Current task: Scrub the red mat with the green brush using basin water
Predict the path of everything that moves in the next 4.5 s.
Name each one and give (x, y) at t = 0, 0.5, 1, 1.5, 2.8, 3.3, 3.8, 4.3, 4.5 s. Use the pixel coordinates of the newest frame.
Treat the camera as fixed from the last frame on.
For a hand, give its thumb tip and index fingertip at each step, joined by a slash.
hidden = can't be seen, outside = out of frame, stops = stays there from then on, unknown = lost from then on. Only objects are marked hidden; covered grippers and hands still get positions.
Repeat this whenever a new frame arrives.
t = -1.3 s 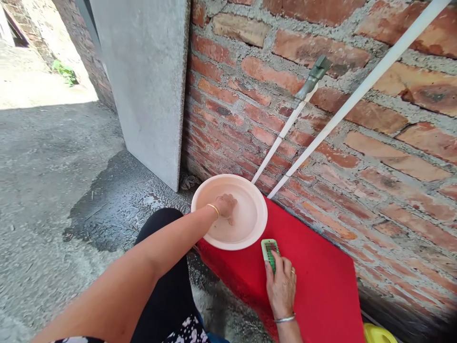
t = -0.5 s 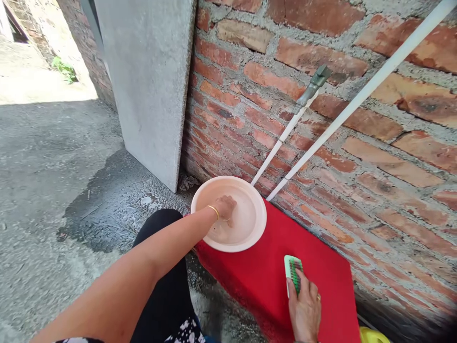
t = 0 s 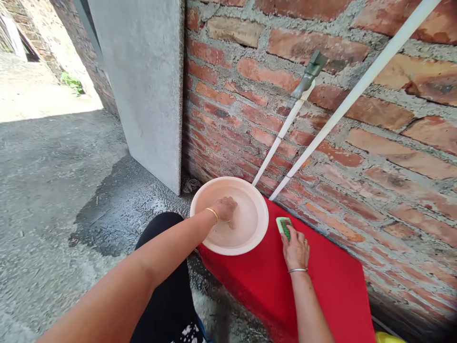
green scrub brush: (285, 230) (306, 282) (275, 228) (327, 276) (331, 287) (270, 254) (303, 234) (304, 281) (275, 273)
right hand: (285, 234)/(288, 228) (301, 287)/(308, 276) (273, 233)/(275, 224) (321, 276)/(329, 267) (323, 288)/(335, 279) (267, 261)/(268, 248) (300, 235)/(306, 229) (299, 286)/(305, 274) (272, 282)/(275, 268)

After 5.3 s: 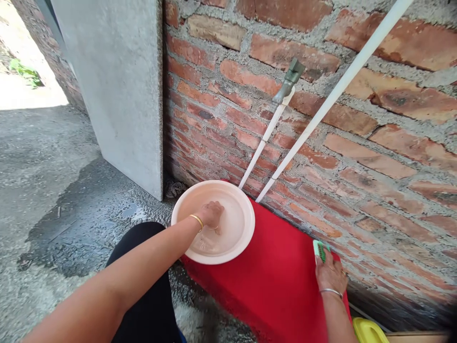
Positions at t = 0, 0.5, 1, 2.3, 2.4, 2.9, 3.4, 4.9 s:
green scrub brush: (323, 253) (309, 296) (257, 243) (259, 222) (260, 223) (267, 282) (263, 233) (259, 221)
right hand: (319, 254)/(326, 249) (302, 301)/(310, 288) (251, 247)/(254, 238) (258, 227)/(258, 217) (258, 228)/(259, 218) (262, 291)/(267, 274) (258, 237)/(263, 228) (257, 228)/(257, 219)

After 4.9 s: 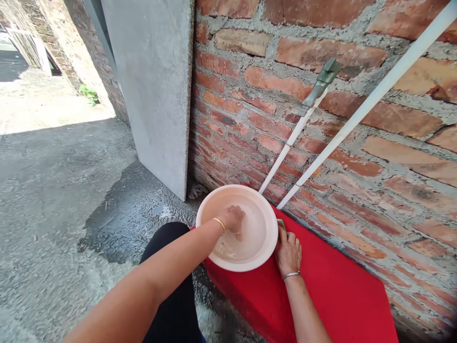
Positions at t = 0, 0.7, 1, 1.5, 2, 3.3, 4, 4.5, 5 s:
green scrub brush: (281, 231) (320, 262) (328, 301) (338, 277) (346, 294) (372, 317) (383, 342) (378, 325) outside
right hand: (279, 238)/(279, 228) (317, 264)/(326, 258) (324, 310)/(332, 298) (334, 278)/(344, 273) (341, 298)/(352, 292) (366, 320)/(380, 314) (374, 340)/(387, 334) (372, 326)/(385, 321) outside

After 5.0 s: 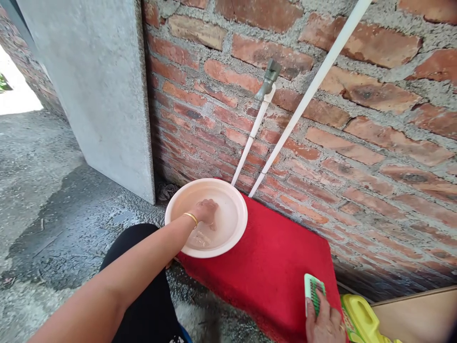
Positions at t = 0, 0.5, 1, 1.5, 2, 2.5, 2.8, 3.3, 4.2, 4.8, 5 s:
green scrub brush: (316, 296) (235, 265) (275, 290) (225, 262) (295, 288) (243, 255) (256, 260) (299, 274) (263, 258) (284, 262) (264, 254)
right hand: (309, 300)/(317, 289) (232, 276)/(232, 262) (270, 299)/(274, 282) (222, 269)/(221, 257) (290, 295)/(296, 282) (243, 261)/(244, 251) (254, 270)/(258, 257) (295, 276)/(303, 270) (260, 266)/(265, 255) (281, 266)/(287, 258) (261, 258)/(264, 249)

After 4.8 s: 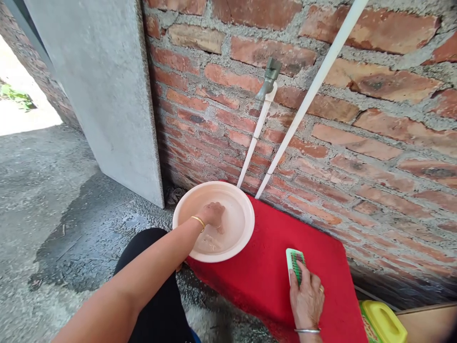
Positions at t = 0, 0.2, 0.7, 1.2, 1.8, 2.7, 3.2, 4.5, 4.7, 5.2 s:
green scrub brush: (296, 267) (274, 258) (285, 256) (264, 248) (321, 267) (285, 243) (310, 253) (278, 258) stops
right hand: (293, 270)/(299, 262) (271, 262)/(274, 253) (285, 263)/(287, 253) (265, 253)/(267, 245) (314, 264)/(322, 260) (283, 247)/(287, 240) (307, 252)/(313, 248) (273, 264)/(279, 253) stops

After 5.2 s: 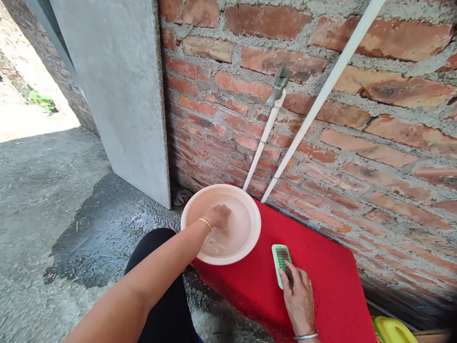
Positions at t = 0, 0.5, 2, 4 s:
green scrub brush: (283, 266) (283, 267) (285, 275) (330, 262)
right hand: (282, 273)/(284, 262) (290, 274)/(285, 263) (280, 293)/(287, 277) (321, 259)/(327, 255)

